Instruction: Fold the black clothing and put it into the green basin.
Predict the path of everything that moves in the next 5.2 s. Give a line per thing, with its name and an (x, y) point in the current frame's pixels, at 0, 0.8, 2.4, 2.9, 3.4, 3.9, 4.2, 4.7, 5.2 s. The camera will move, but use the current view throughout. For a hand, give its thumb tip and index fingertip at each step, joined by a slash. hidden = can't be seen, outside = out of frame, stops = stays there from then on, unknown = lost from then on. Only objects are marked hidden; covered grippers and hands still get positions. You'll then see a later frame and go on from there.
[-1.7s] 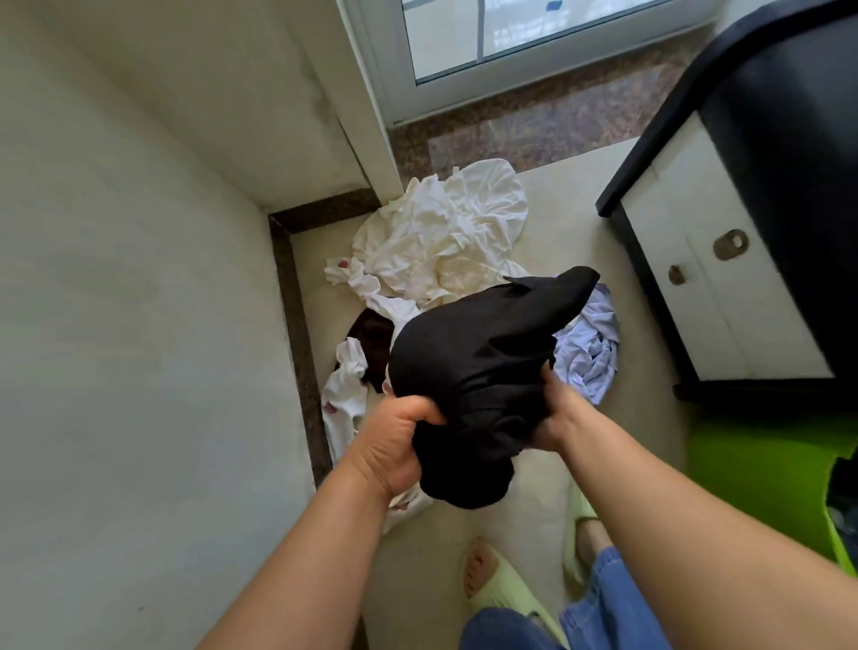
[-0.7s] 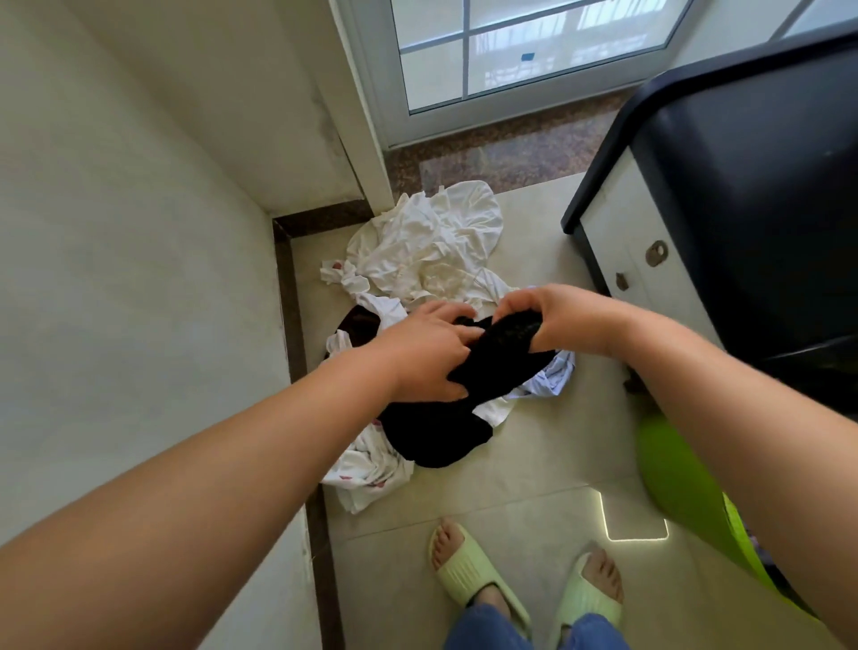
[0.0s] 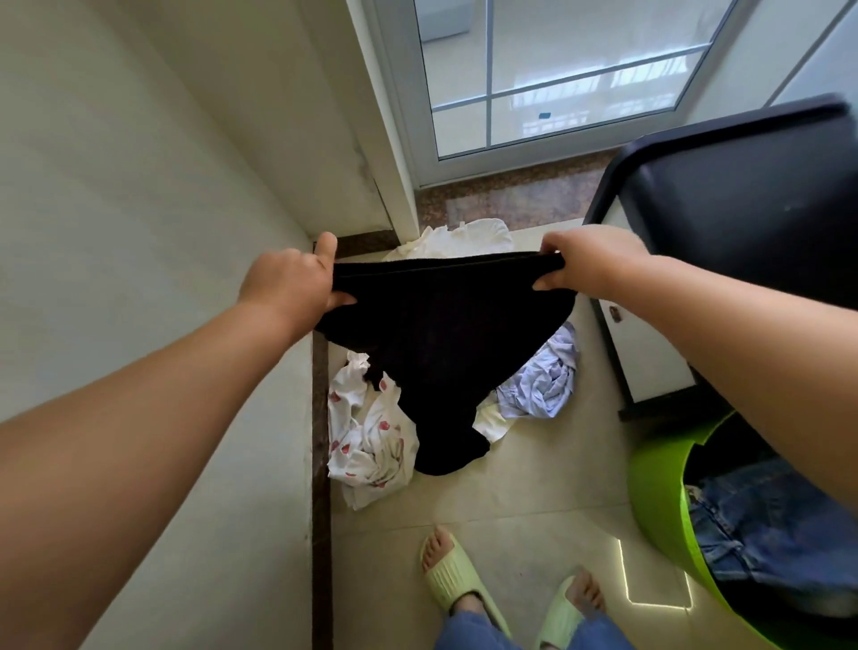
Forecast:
black garment: (449, 335) (449, 355) hidden hidden (503, 301) (772, 414) outside outside (835, 472)
left hand: (358, 283)/(328, 237) (391, 235)/(438, 255) unknown
right hand: (534, 285)/(549, 255) (435, 293)/(435, 266) unknown

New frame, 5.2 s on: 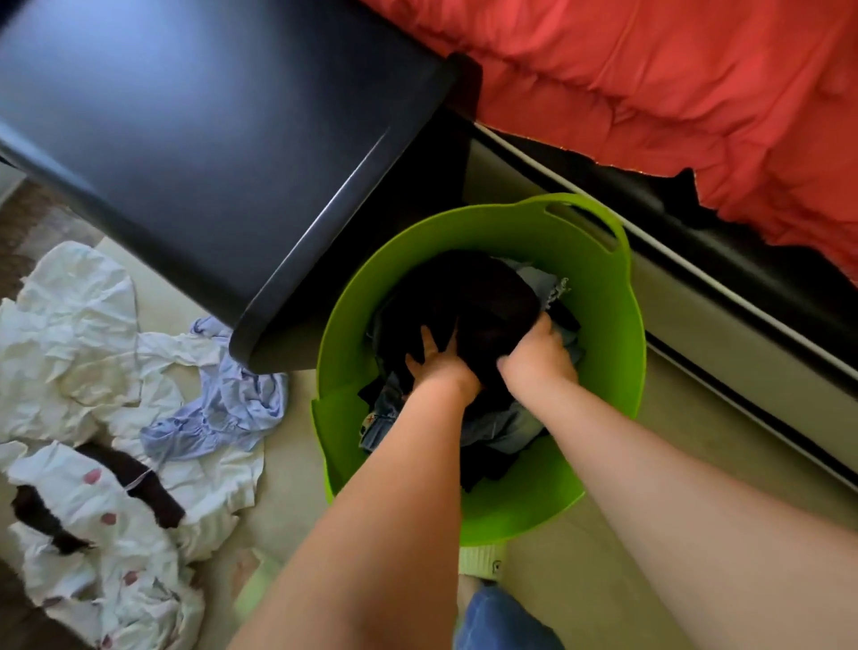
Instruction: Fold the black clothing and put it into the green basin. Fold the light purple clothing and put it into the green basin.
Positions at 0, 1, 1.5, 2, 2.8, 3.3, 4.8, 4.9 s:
black garment: (463, 308) (305, 362) stops
light purple garment: (225, 399) (225, 399) (225, 399) (154, 405) outside outside outside outside
left hand: (486, 382)/(459, 326) (87, 451)/(125, 433) (111, 467)/(136, 454) (116, 458)/(139, 459) outside outside outside outside
right hand: (499, 355)/(544, 312) (131, 414)/(121, 419) (209, 412)/(221, 402) (153, 426)/(153, 426) (118, 480)/(146, 423) (103, 427)/(90, 435) outside outside

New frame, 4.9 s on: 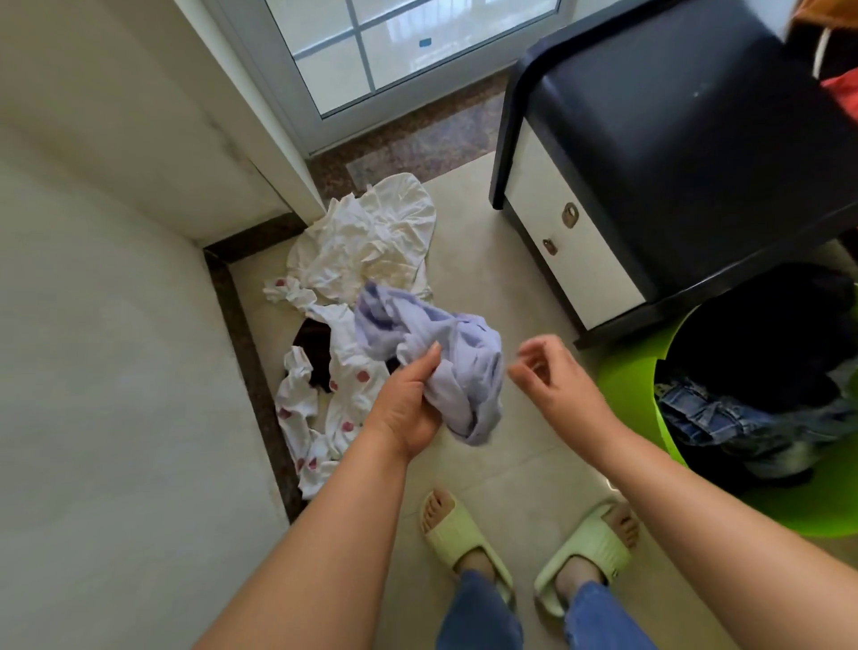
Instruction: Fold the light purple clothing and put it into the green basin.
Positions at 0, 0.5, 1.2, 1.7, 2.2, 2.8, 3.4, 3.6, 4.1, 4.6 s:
light purple garment: (449, 359) (434, 349) (408, 329) (398, 314) (409, 342) (414, 338) (468, 350) (527, 319) (674, 326) (813, 346)
left hand: (440, 346)/(462, 346) (392, 330)/(400, 319) (301, 310)/(302, 304) (268, 301)/(265, 261) (304, 331)/(294, 355) (437, 331)/(444, 351) (443, 412)/(399, 345) (513, 399)/(509, 359) (737, 327)/(745, 294) (806, 339)/(761, 296)
right hand: (500, 365)/(515, 360) (469, 304)/(454, 319) (480, 281)/(480, 278) (526, 261)/(510, 276) (512, 316)/(511, 297) (439, 349)/(428, 353) (489, 317)/(475, 331) (568, 274)/(526, 287) (721, 340)/(692, 349) outside

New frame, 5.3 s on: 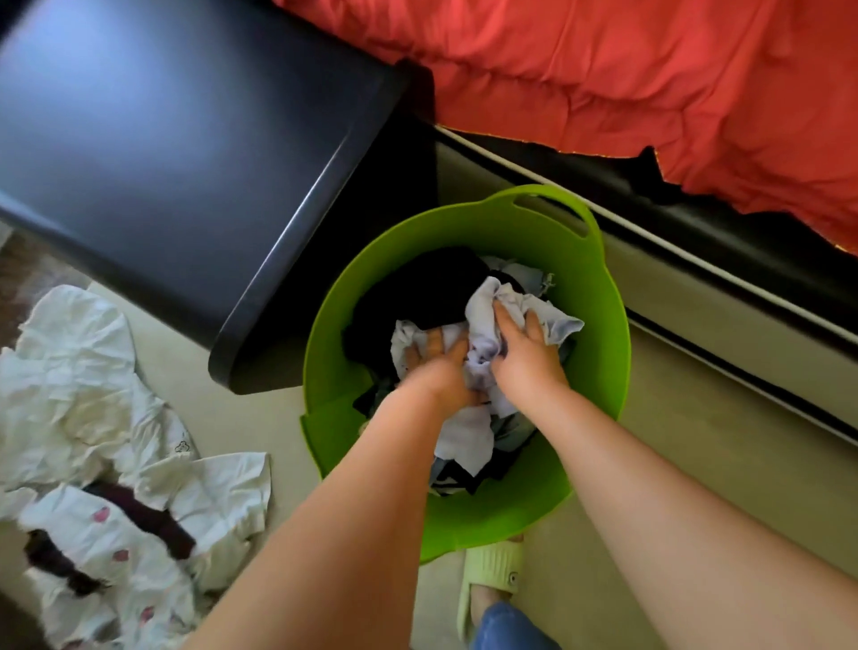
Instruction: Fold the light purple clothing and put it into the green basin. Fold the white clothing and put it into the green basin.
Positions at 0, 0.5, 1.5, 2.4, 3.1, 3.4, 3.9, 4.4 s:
light purple garment: (480, 351) (442, 340) hidden hidden hidden hidden hidden (319, 460)
large white long-sleeved garment: (67, 382) (67, 382) (67, 382) (18, 438) (90, 477) (49, 501) (54, 554) (91, 535)
left hand: (497, 385)/(468, 321) (413, 380)/(391, 315) outside outside/(28, 526) outside outside outside outside
right hand: (494, 347)/(498, 294) (440, 334)/(442, 264) (96, 534)/(111, 508) outside outside outside outside outside

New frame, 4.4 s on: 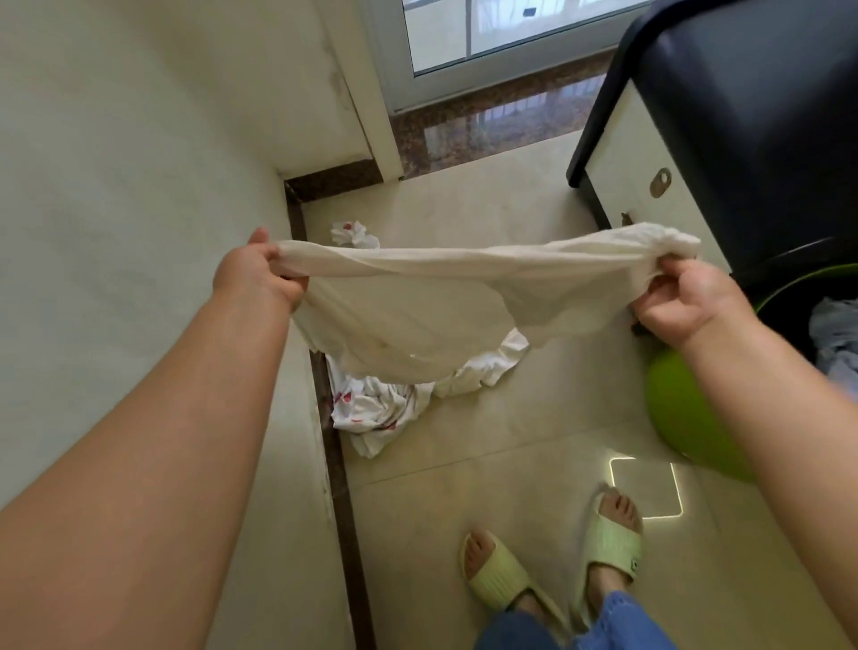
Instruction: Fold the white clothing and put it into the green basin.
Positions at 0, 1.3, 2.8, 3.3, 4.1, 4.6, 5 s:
large white long-sleeved garment: (463, 295) (450, 376) (496, 281) (532, 224) (635, 284) outside outside
left hand: (286, 250)/(273, 226) (477, 350)/(474, 324) (482, 251)/(494, 246) (531, 155)/(568, 172) (646, 387)/(545, 321) outside (823, 433)/(821, 370)
right hand: (655, 254)/(648, 235) (513, 409)/(472, 408) (561, 210)/(536, 187) (583, 319)/(616, 239) (685, 285)/(651, 283) outside outside

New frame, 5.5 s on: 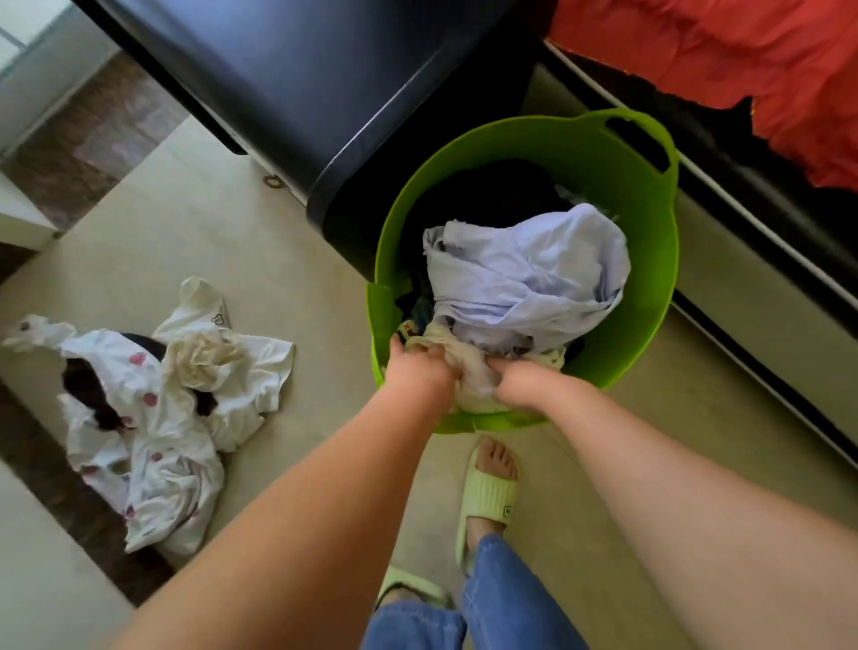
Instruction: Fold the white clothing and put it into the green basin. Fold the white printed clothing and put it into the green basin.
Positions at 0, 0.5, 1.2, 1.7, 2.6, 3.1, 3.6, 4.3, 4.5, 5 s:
small cream-white garment: (204, 360) (204, 360) (204, 360) (204, 360) (104, 389) (336, 283) (552, 170) (564, 150) (564, 150) hidden
left hand: (442, 394)/(456, 358) (371, 348)/(397, 327) (53, 471)/(81, 461) (113, 474)/(134, 464) (53, 382)/(25, 390) (197, 263)/(258, 265) (458, 162)/(467, 126) (218, 360)/(221, 343) (141, 404)/(157, 389) (89, 441)/(103, 429)
right hand: (490, 388)/(482, 367) (496, 318)/(483, 332) (161, 407)/(145, 411) (166, 379)/(164, 376) outside (325, 250)/(272, 258) (610, 146)/(610, 143) (276, 315)/(241, 304) (201, 358)/(164, 353) (182, 410)/(184, 406)

